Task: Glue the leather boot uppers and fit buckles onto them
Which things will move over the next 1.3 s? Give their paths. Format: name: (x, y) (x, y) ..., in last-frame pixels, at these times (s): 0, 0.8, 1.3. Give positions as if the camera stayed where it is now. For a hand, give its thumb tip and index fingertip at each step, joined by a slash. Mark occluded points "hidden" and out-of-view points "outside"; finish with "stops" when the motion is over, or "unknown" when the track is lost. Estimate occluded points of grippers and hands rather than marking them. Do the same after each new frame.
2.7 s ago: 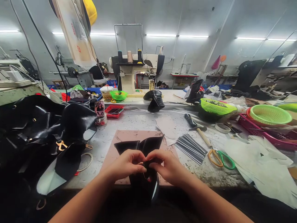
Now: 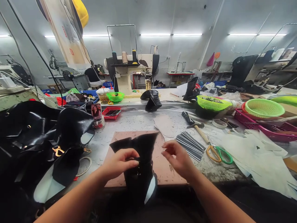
black leather boot upper with gold buckle: (138, 164) (145, 159) (118, 124)
left hand: (140, 164)/(138, 163) (134, 175)/(133, 149) (95, 131)/(90, 127)
right hand: (159, 155)/(160, 155) (147, 175)/(146, 175) (152, 132)/(149, 138)

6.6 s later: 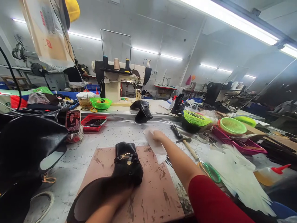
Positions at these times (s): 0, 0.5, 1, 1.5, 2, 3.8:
black leather boot upper with gold buckle: (120, 173) (121, 175) (123, 177) (123, 174) (131, 169) (136, 162)
white heel stiffener piece: (155, 144) (156, 160) (157, 193) (125, 195) (139, 180) hidden
right hand: (151, 138)/(152, 136) (159, 161)/(159, 159) (166, 192)/(157, 182) (134, 194)/(127, 188) (150, 183)/(141, 168) unknown

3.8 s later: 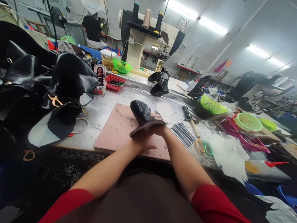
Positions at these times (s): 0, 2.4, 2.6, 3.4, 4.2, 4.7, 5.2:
black leather boot upper with gold buckle: (145, 118) (164, 119) (164, 120) (145, 113) (143, 117) (152, 115) (160, 113)
left hand: (155, 147)/(152, 132) (155, 133)/(153, 130) (156, 133)/(154, 130) (154, 120)/(153, 122) (143, 125)/(149, 120) (152, 126)/(157, 119) (150, 121)/(164, 117)

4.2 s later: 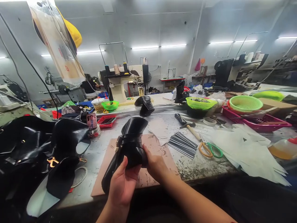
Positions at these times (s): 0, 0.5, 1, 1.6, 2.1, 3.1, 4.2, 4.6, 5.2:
black leather boot upper with gold buckle: (129, 149) (130, 146) (135, 142) (138, 138) (143, 141) (131, 154) (140, 153) (137, 156) (134, 158)
black adhesive reinforcement strip: hidden hidden hidden hidden hidden hidden (168, 142) (165, 144) (142, 173)
left hand: (127, 157)/(130, 151) (135, 155)/(138, 147) (131, 152)/(140, 144) (131, 152)/(137, 143) (135, 154)/(141, 146) (132, 159)/(131, 151) (136, 161)/(135, 158) (130, 166)/(131, 164) (142, 173)/(141, 181)
right hand: (147, 159)/(143, 145) (147, 149)/(140, 137) (150, 151)/(145, 144) (149, 151)/(145, 151) (155, 148)/(160, 135) (153, 146)/(151, 138) (173, 145)/(171, 143) (170, 144)/(168, 144) (144, 177)/(143, 179)

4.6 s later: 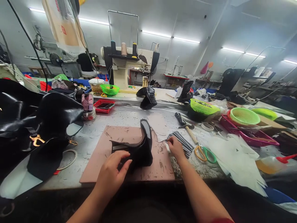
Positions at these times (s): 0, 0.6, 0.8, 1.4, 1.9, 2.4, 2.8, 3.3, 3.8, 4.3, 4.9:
black leather boot upper with gold buckle: (138, 151) (134, 152) (134, 152) (134, 152) (133, 150) (134, 154) (134, 154) (132, 150) (132, 152) (134, 153) (140, 154)
black adhesive reinforcement strip: (163, 141) (141, 169) (142, 171) (122, 171) (110, 172) (116, 172) (118, 172) (121, 170) (127, 169) (135, 168) (148, 158)
left hand: (128, 160)/(128, 157) (142, 170)/(139, 177) (143, 173)/(141, 180) (102, 166)/(92, 168) (108, 173)/(109, 168) (111, 180)/(117, 166) (117, 176)/(119, 167) (117, 176)/(120, 168) (123, 180)/(124, 181) (135, 176)/(129, 180) (141, 174)/(136, 175)
right hand: (169, 142)/(167, 141) (143, 175)/(142, 177) (142, 176)/(144, 180) (170, 164)/(167, 163) (114, 178)/(113, 174) (119, 173)/(122, 174) (119, 172)/(122, 174) (126, 169)/(129, 170) (134, 167)/(137, 170) (139, 167)/(142, 171) (158, 152)/(161, 146)

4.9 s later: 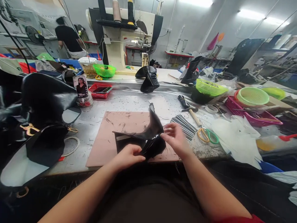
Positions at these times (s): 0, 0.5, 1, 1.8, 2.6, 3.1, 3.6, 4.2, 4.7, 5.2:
black leather boot upper with gold buckle: (144, 141) (147, 138) (149, 136) (149, 125) (181, 119) stops
black fabric boot lining: (246, 186) (246, 186) (246, 186) (246, 186) (246, 186) (273, 191) outside (281, 187) (283, 170) (242, 161)
left hand: (145, 159)/(139, 160) (149, 161)/(152, 156) (156, 153)/(156, 152) (152, 138)/(152, 140) unknown
right hand: (162, 137)/(164, 131) (156, 143)/(154, 136) (155, 146)/(152, 136) (152, 135)/(150, 134) (251, 134)/(247, 132) outside/(295, 180) (279, 180)/(267, 174) outside/(290, 178) outside/(281, 130) (238, 125)/(236, 125)

